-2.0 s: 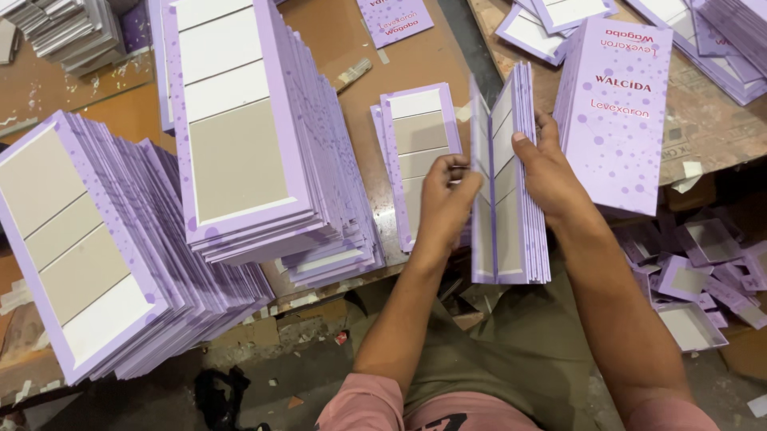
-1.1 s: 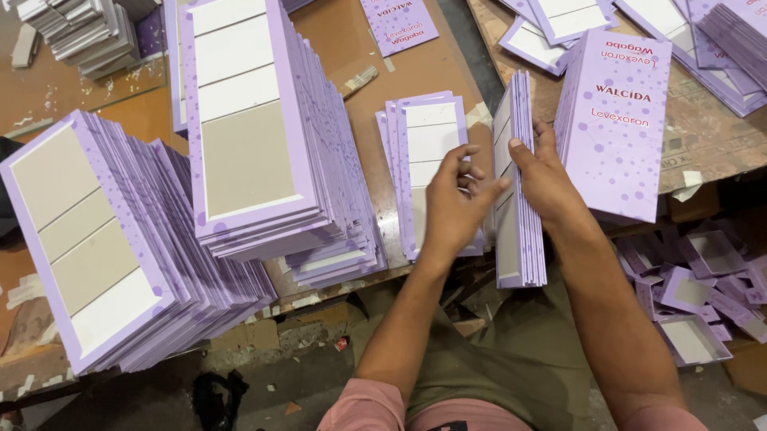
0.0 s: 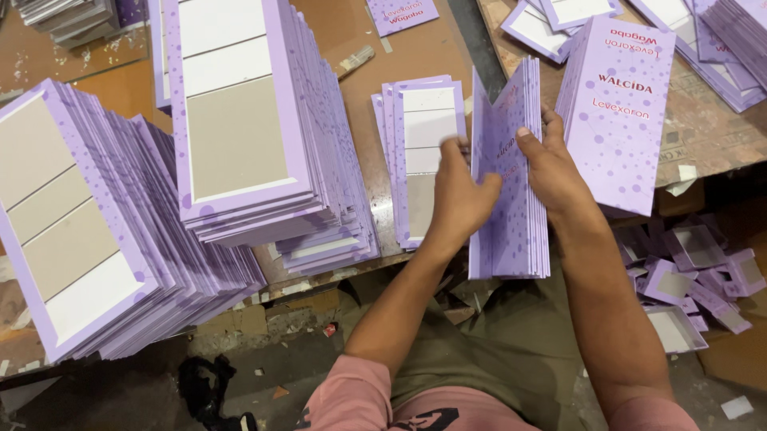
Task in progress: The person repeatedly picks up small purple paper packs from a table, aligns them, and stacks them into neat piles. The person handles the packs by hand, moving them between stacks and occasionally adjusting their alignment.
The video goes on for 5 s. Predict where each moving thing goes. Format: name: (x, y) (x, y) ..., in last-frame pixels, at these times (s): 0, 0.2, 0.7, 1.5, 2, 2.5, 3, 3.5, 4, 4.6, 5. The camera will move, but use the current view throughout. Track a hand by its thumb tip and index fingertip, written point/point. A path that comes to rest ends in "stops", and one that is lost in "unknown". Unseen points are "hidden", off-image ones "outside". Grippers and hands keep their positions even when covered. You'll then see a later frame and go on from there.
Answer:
purple card with grey and white panels: (482, 174) (508, 176) (451, 159) (409, 162) (409, 162) (409, 162) hidden hidden hidden hidden hidden
purple card with grey and white panels: hidden hidden hidden hidden hidden (455, 174) (429, 165) (429, 165) (429, 165) hidden hidden
purple card with grey and white panels: hidden hidden hidden hidden hidden hidden hidden hidden (481, 174) (413, 169) (411, 169)
left hand: (490, 174)/(471, 141) (511, 201)/(504, 143) (499, 139)/(463, 110) (504, 168)/(471, 136) (515, 158)/(474, 122) (442, 160)/(419, 120) (460, 151)/(440, 124) (521, 177)/(487, 137) (482, 177)/(468, 152) (471, 171)/(447, 136) (512, 164)/(496, 131)

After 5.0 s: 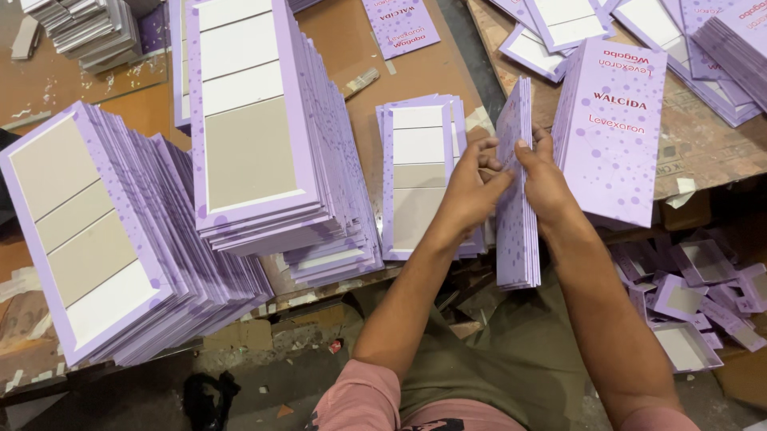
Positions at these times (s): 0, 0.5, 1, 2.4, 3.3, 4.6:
left hand: (516, 173)/(500, 142) (516, 169)/(489, 136) (514, 161)/(489, 140) (475, 167)/(450, 135) (464, 188)/(440, 152) (527, 177)/(501, 148)
right hand: (522, 144)/(526, 125) (521, 144)/(520, 125) (518, 149)/(524, 129) (519, 147)/(526, 131) (512, 170)/(524, 135) (525, 150)/(515, 123)

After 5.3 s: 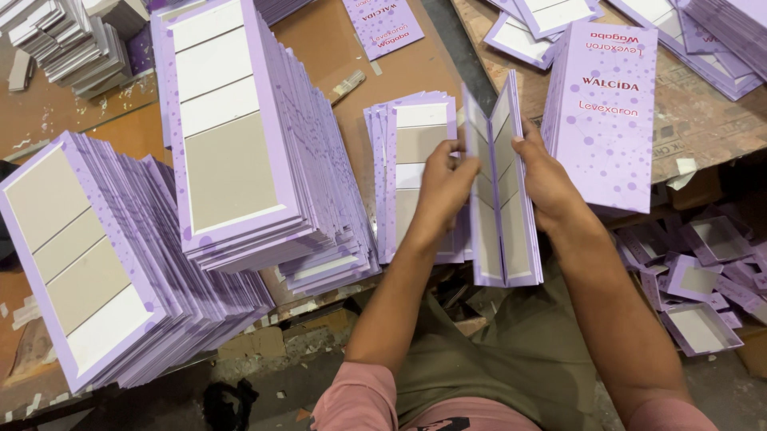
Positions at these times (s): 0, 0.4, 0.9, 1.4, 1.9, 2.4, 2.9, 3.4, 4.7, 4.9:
bundle of purple cards with grey and white panels: (514, 182) (515, 181) (517, 181) (514, 180) (512, 182) (513, 182) (511, 180) (510, 177) (513, 189) (495, 190)
purple card with grey and white panels: (482, 186) (439, 179) (424, 180) (424, 180) (424, 180) hidden hidden hidden hidden hidden
purple card with grey and white panels: hidden hidden hidden hidden (490, 182) (412, 172) stops
left hand: (476, 166)/(472, 151) (411, 175)/(403, 154) (464, 158)/(453, 138) (517, 176)/(481, 148) (498, 167)/(493, 155) (447, 154)/(417, 128) (509, 167)/(481, 133) (512, 162)/(498, 143) (504, 164)/(501, 157) (502, 150)/(490, 137)
right hand: (518, 139)/(514, 115) (517, 139)/(513, 116) (516, 139)/(509, 118) (517, 141)/(502, 121) (514, 141)/(502, 125) (512, 141)/(502, 125) (512, 140)/(503, 127) (509, 139)/(498, 129) (513, 175)/(520, 133) (506, 197)/(500, 147)

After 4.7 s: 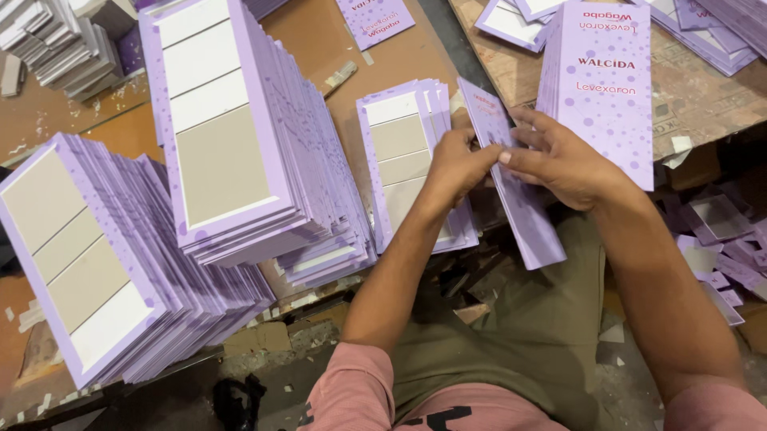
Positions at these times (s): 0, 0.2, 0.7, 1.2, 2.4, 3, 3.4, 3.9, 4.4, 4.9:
bundle of purple cards with grey and white panels: (509, 174) (491, 175) (490, 170) (489, 172) (486, 169) (509, 183) (524, 174) (440, 165) (439, 168) (463, 120)
left hand: (499, 149)/(496, 142) (495, 135)/(484, 122) (488, 148)/(482, 121) (483, 152)/(479, 124) (499, 140)/(471, 113) (463, 164)/(442, 125) (397, 166)/(376, 135) (397, 153)/(369, 159) (415, 146)/(394, 165) (450, 144)/(417, 140)
right hand: (508, 159)/(515, 116) (502, 181)/(495, 132) (495, 176)/(494, 130) (493, 178)/(491, 131) (488, 180)/(487, 131) (507, 182)/(500, 149) (551, 174)/(549, 127) (463, 160)/(468, 143) (454, 170)/(466, 159) (473, 152)/(512, 87)

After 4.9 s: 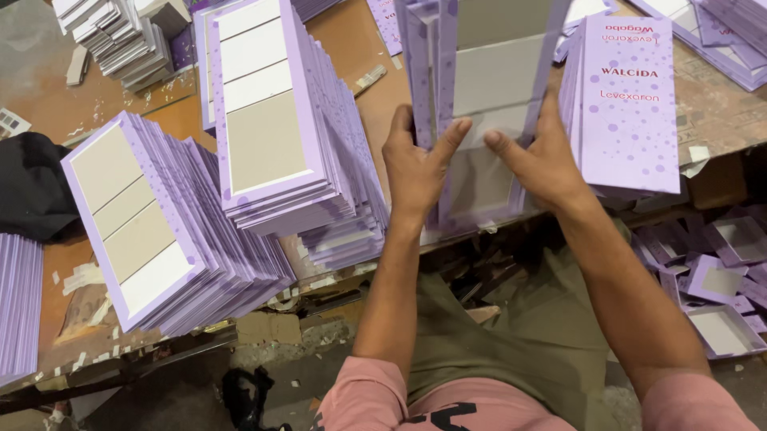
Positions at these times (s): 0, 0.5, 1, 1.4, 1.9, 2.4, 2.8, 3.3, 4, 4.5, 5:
bundle of purple cards with grey and white panels: (479, 108) (481, 110) (477, 121) (479, 123) (477, 114) (504, 106) (498, 115) (352, 151) (463, 97) (327, 122) (253, 89)
left hand: (465, 125)/(436, 124) (478, 140)/(439, 121) (474, 154)/(453, 139) (478, 160)/(459, 148) (474, 162)/(455, 145) (485, 166)/(460, 136) (476, 221)/(442, 179) (371, 270)/(315, 228) (372, 262)/(355, 222) (241, 202)/(249, 168) (194, 107)/(221, 127)
right hand: (487, 137)/(526, 83) (484, 160)/(516, 102) (480, 168)/(501, 127) (487, 172)/(504, 135) (481, 163)/(537, 97) (493, 144)/(519, 102) (511, 176)/(525, 116) (364, 191)/(368, 134) (457, 162)/(468, 116) (320, 57)/(318, 41) (249, 42)/(276, 50)

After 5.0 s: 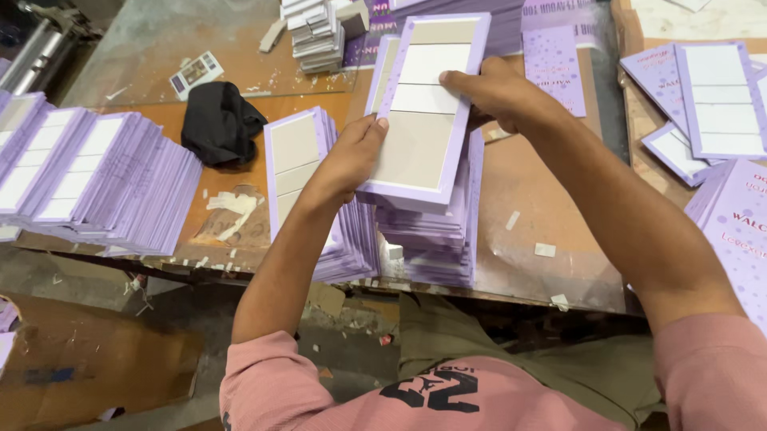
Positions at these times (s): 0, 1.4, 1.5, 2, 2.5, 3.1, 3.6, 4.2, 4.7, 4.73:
stack of purple WALCIDA printed cards: (737, 233) (737, 233) (737, 233) (748, 235) (741, 235) outside outside (742, 251) (720, 246) (719, 245)
left hand: (385, 119)/(394, 137) (387, 120)/(393, 124) (379, 121)/(372, 113) (654, 248)/(645, 237) (728, 269)/(704, 260) outside outside (749, 236)/(716, 211) (727, 228)/(706, 223) (726, 227)/(706, 222)
right hand: (448, 79)/(461, 86) (447, 113)/(466, 84) (461, 130)/(482, 101) outside (746, 257)/(739, 276) outside outside (760, 238)/outside (731, 234)/outside (730, 232)/outside

